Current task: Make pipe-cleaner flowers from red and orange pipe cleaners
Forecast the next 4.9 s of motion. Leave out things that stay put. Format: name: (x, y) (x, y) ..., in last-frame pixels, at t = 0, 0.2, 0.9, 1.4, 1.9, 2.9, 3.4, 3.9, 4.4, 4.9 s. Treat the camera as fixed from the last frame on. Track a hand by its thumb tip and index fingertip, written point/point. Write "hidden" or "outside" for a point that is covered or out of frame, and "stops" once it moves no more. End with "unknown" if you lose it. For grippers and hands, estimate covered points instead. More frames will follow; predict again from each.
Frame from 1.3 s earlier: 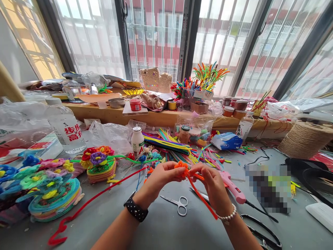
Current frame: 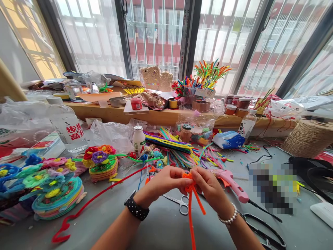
orange pipe-cleaner flower: (190, 183) (189, 183) (186, 172) (186, 172) (187, 171) stops
left hand: (192, 181)/(190, 187) (192, 182)/(191, 187) (185, 166)/(190, 169) (187, 166)/(190, 171) (187, 164)/(191, 170) (186, 166)/(191, 166) (187, 166)/(188, 167) (187, 166)/(188, 167) stops
right hand: (191, 172)/(194, 186) (191, 173)/(194, 184) (192, 178)/(188, 174) (191, 176)/(190, 178) (193, 169)/(192, 169) (196, 170)/(191, 164) (195, 173)/(189, 169) (195, 173)/(190, 171) (193, 172)/(191, 167) (193, 168)/(192, 173)

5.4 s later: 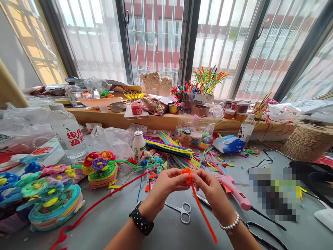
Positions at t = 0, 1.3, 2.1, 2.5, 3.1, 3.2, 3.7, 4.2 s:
orange pipe-cleaner flower: (189, 178) (188, 177) (184, 171) (185, 175) (191, 176) (191, 175) (189, 173) (187, 175)
left hand: (190, 173)/(191, 176) (189, 173)/(185, 177) (185, 170)/(185, 170) (189, 173)/(186, 175) (187, 179)/(192, 177) (188, 178)/(192, 177) (190, 172)/(190, 174) (188, 170)/(186, 174)

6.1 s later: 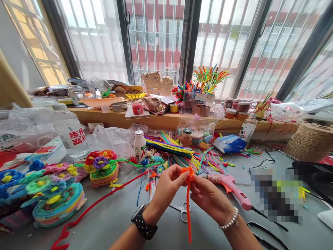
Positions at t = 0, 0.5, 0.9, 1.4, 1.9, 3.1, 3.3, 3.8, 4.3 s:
left hand: (191, 171)/(188, 176) (192, 171)/(194, 181) (192, 172)/(193, 180) (191, 171)/(190, 181) (193, 172)/(197, 181) (194, 174)/(196, 192) (193, 175)/(194, 192) (193, 175)/(192, 191) (192, 174)/(192, 188)
right hand: (193, 176)/(190, 176) (194, 174)/(192, 182) (193, 175)/(187, 181) (193, 174)/(192, 183) (194, 172)/(190, 177) (197, 172)/(193, 188) (194, 174)/(193, 188) (194, 174)/(192, 185) (192, 174)/(192, 185)

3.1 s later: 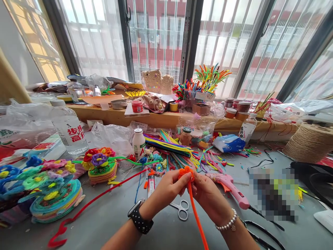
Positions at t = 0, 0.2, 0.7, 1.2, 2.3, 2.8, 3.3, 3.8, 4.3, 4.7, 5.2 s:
orange pipe-cleaner flower: (188, 176) (187, 175) (188, 176) (188, 175) (188, 177) (198, 167) (185, 172) (185, 176) (185, 175) (185, 177) (187, 173)
left hand: (193, 174)/(194, 191) (192, 174)/(192, 192) (191, 174)/(191, 191) (191, 173)/(190, 188) (193, 182)/(192, 187) (177, 160)/(181, 169) (188, 172)/(190, 174) (189, 175)/(189, 183) (189, 178)/(189, 181) (190, 180)/(189, 183) (191, 177)/(192, 179)
right hand: (195, 172)/(192, 187) (193, 173)/(192, 187) (193, 173)/(190, 184) (191, 173)/(191, 184) (194, 173)/(195, 187) (205, 165)/(203, 174) (191, 171)/(186, 177) (191, 173)/(189, 182) (190, 173)/(190, 181) (188, 175)/(191, 181) (193, 170)/(192, 178)

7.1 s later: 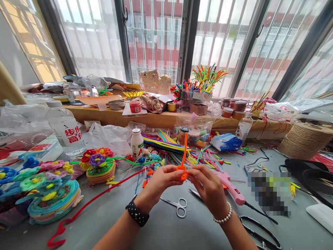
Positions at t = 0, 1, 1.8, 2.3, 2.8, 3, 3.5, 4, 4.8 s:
orange pipe-cleaner flower: (182, 171) (184, 173) (183, 178) (185, 180) (185, 175) (185, 173) (184, 176) (184, 179) (182, 177)
left hand: (184, 171)/(185, 172) (187, 176)/(188, 177) (187, 185)/(183, 185) (188, 186)/(185, 188) (189, 178)/(186, 181) (189, 177)/(187, 180) (190, 180)/(188, 185) (186, 178)/(187, 181) (185, 179)/(185, 179)
right hand: (191, 175)/(185, 173) (188, 176)/(193, 183) (188, 180)/(193, 186) (188, 180)/(191, 188) (188, 173)/(187, 179) (191, 170)/(188, 177) (188, 174)/(193, 187) (187, 175)/(191, 187) (186, 176)/(190, 190)

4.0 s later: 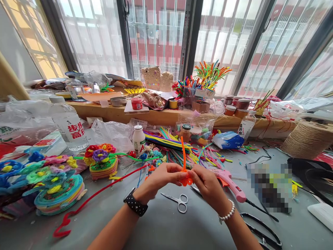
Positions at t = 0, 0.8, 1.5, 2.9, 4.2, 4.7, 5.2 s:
orange pipe-cleaner flower: (186, 176) (183, 173) (183, 171) (185, 168) (189, 170) (168, 147) (165, 144)
left hand: (188, 174)/(189, 178) (187, 175)/(187, 176) (187, 171)/(188, 172) (184, 165)/(187, 168) (185, 174)/(188, 176) (173, 154)/(172, 155) (168, 151)/(168, 150)
right hand: (189, 171)/(193, 184) (187, 173)/(192, 187) (188, 169)/(191, 181) (192, 167)/(189, 170) (191, 167)/(189, 170) (187, 201)/(186, 197) (188, 199)/(185, 198)

